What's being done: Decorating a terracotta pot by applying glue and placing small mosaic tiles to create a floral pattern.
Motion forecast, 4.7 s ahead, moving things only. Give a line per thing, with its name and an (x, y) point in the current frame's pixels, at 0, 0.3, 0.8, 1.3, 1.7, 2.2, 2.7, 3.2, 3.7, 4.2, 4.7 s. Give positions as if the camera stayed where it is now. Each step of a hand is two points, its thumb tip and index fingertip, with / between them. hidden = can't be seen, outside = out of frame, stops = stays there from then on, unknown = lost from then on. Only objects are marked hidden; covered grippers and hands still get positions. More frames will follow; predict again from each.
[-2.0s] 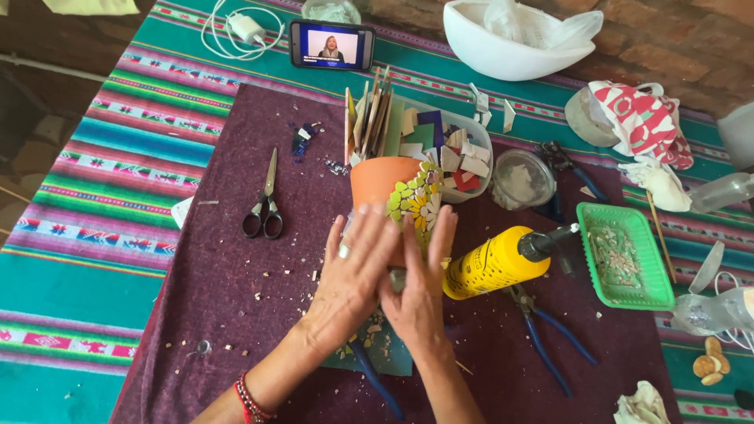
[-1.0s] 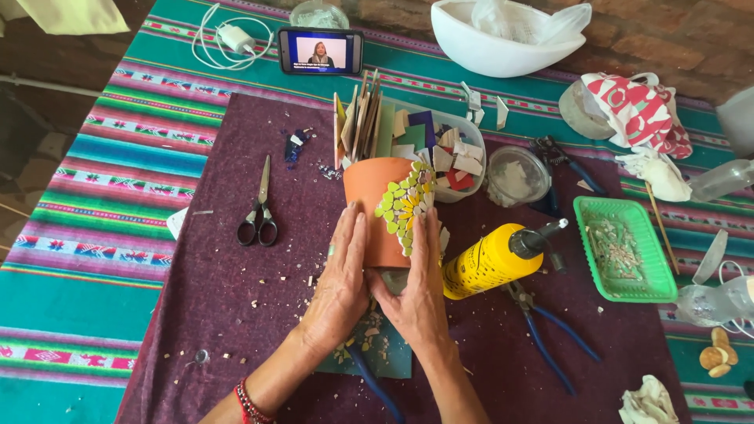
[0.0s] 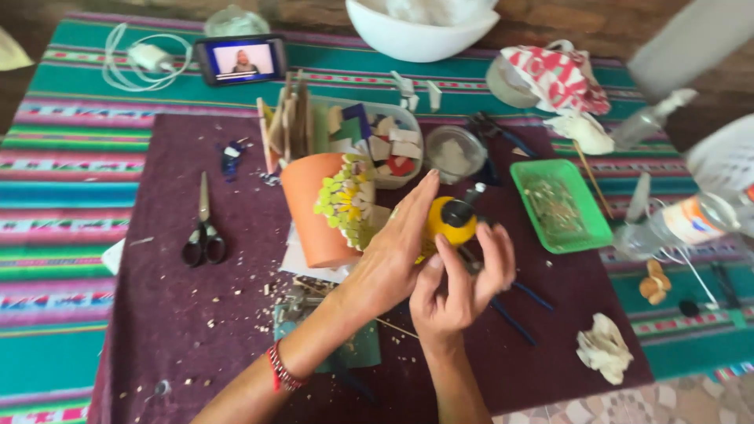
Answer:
yellow glue bottle: (448, 224) (442, 206) (504, 164) (406, 84) (402, 91) (397, 92) (394, 96) (391, 97) (388, 100) (387, 100) (399, 96)
left hand: (446, 254)/(435, 177) (462, 234)/(420, 149) (416, 205)/(405, 155) (361, 210)/(345, 118) (361, 208)/(338, 111) (359, 207)/(342, 116) (361, 206)/(344, 118) (360, 204)/(345, 120) (358, 204)/(344, 119) (359, 204)/(346, 121) (361, 210)/(349, 119)
right hand: (438, 258)/(438, 238) (451, 271)/(463, 248) (458, 182)/(483, 139) (324, 171)/(372, 127) (316, 171)/(358, 118) (313, 173)/(356, 118) (311, 174)/(359, 114) (310, 173)/(360, 115) (309, 172)/(360, 118) (309, 173)/(358, 123) (310, 180)/(363, 119)

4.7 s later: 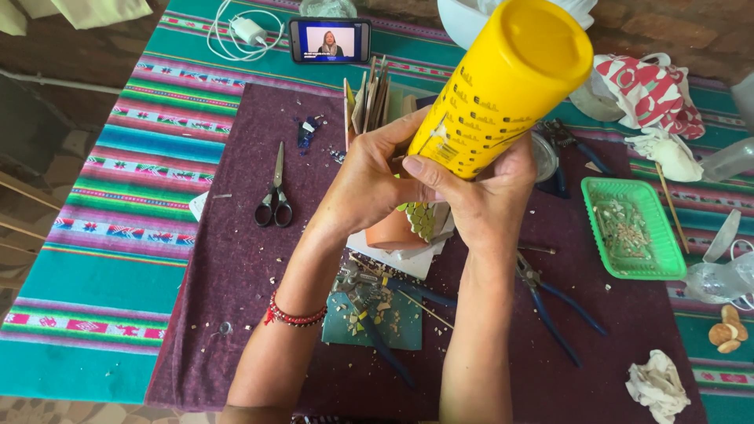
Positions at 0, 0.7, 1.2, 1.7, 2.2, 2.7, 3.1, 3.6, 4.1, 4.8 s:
yellow glue bottle: (497, 92) (509, 100) (511, 105) (524, 198) (539, 170) (638, 191) (630, 204) (624, 201) (626, 208) (594, 217)
left hand: (447, 197)/(453, 107) (453, 200)/(454, 107) (447, 205)/(458, 110) (455, 187)/(470, 126) (501, 183)/(534, 143) (617, 214)/(655, 145) (623, 232)/(641, 166) (614, 229)/(628, 168) (590, 240)/(610, 197) (371, 305)/(387, 299)
right hand: (410, 160)/(470, 108) (411, 167)/(467, 119) (412, 172)/(447, 138) (643, 210)/(524, 122) (512, 189)/(568, 114) (593, 199)/(665, 167) (591, 211)/(672, 191) (586, 210)/(644, 195) (577, 227)/(656, 207) (374, 315)/(383, 280)

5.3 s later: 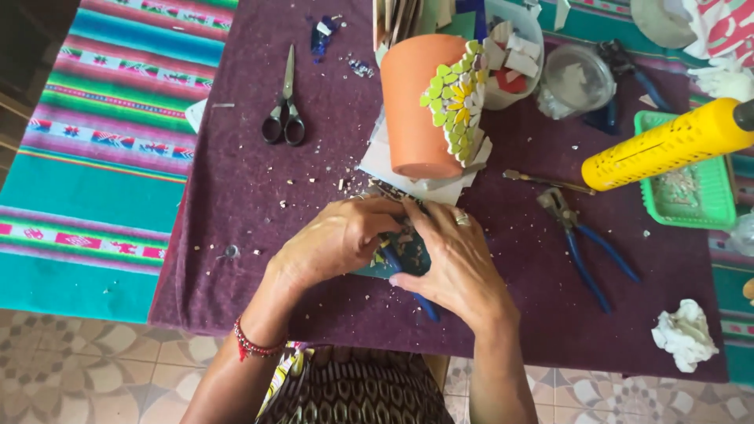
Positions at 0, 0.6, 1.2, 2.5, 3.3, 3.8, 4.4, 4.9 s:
tile nippers with blue and yellow handles: (392, 257) (414, 235) (420, 205) (447, 195) (446, 193) (447, 195) (437, 193) (433, 196)
small lime-green mosaic tile: hidden hidden hidden (400, 159) (414, 150) (410, 156) (401, 158) (397, 163)
left hand: (379, 235)/(401, 240) (380, 218)/(406, 220) (395, 256)/(407, 256) (399, 166)/(398, 159) (400, 160)/(409, 150) (401, 161)/(407, 152) (392, 159)/(394, 154) (391, 163)/(391, 157)
right hand: (395, 284)/(405, 203) (409, 260)/(411, 205) (430, 228)/(411, 186) (443, 202)/(456, 190) (450, 217)/(467, 186) (461, 215)/(469, 201) (448, 215)/(467, 187) (443, 216)/(461, 181)

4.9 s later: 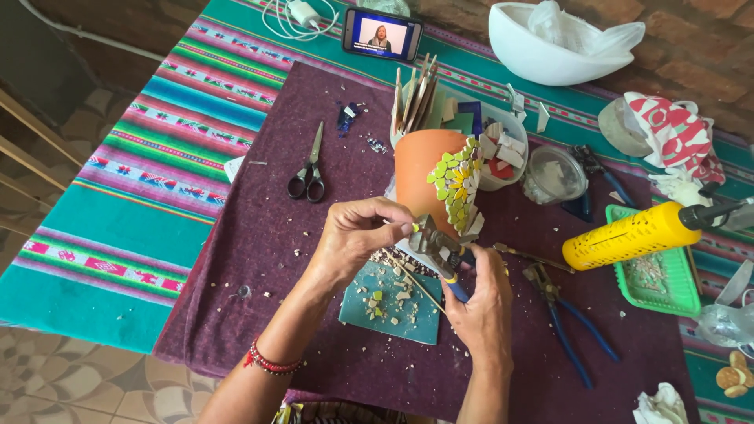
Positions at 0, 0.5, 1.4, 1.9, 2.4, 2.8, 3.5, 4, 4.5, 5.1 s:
tile nippers with blue and yellow handles: (442, 258) (444, 259) (443, 261) (450, 257) (445, 258) (442, 259) (443, 259) (444, 262) (457, 256) (454, 256)
left hand: (409, 227)/(410, 222) (411, 230)/(408, 222) (405, 223)/(405, 213) (408, 223)/(406, 212) (406, 228)/(413, 222) (405, 229)/(388, 213) (392, 226)/(400, 218) (397, 231)/(403, 222) (414, 226)/(391, 203) (409, 222)/(413, 215)
right hand: (446, 278)/(463, 248) (444, 279)/(458, 263) (451, 278)/(464, 257) (459, 279)/(473, 258) (456, 282)/(469, 255) (457, 283)/(468, 254) (455, 287)/(471, 253) (453, 289)/(469, 261) (453, 271)/(468, 268) (453, 274)/(470, 257)

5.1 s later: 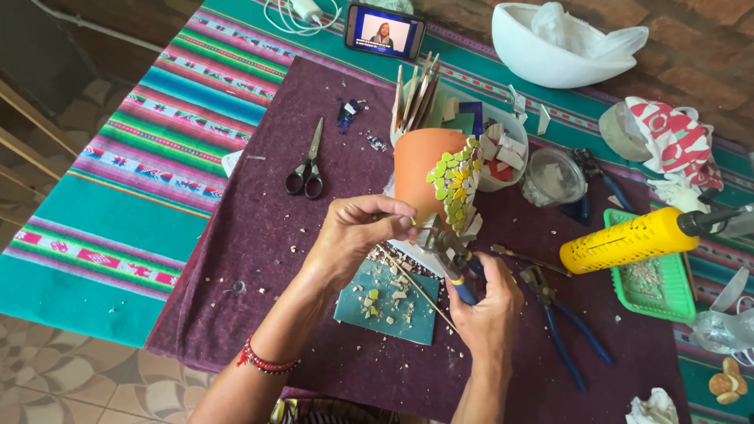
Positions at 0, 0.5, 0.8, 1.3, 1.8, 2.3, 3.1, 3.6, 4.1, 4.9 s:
tile nippers with blue and yellow handles: (452, 257) (442, 257) (442, 259) (446, 260) (430, 265) (418, 275) (408, 275) (410, 282) (374, 333) (374, 333)
small lime-green mosaic tile: (413, 220) (413, 228) (412, 228) (414, 229) (408, 213) (408, 213) (411, 223) (410, 222) (431, 207) (463, 186)
left hand: (408, 222)/(412, 215) (413, 230)/(412, 224) (413, 229)/(410, 226) (413, 231)/(412, 228) (402, 218)/(406, 207) (403, 220)/(405, 207) (408, 226)/(408, 221) (408, 227)/(412, 224) (421, 292)/(422, 284) (445, 245)/(456, 217)
right hand: (451, 275)/(468, 258) (447, 281)/(466, 254) (448, 281)/(466, 254) (454, 280)/(466, 268) (431, 285)/(452, 265) (423, 299)/(439, 271) (410, 307)/(428, 259) (411, 312)/(429, 259) (413, 304)/(418, 266) (470, 190)/(468, 180)

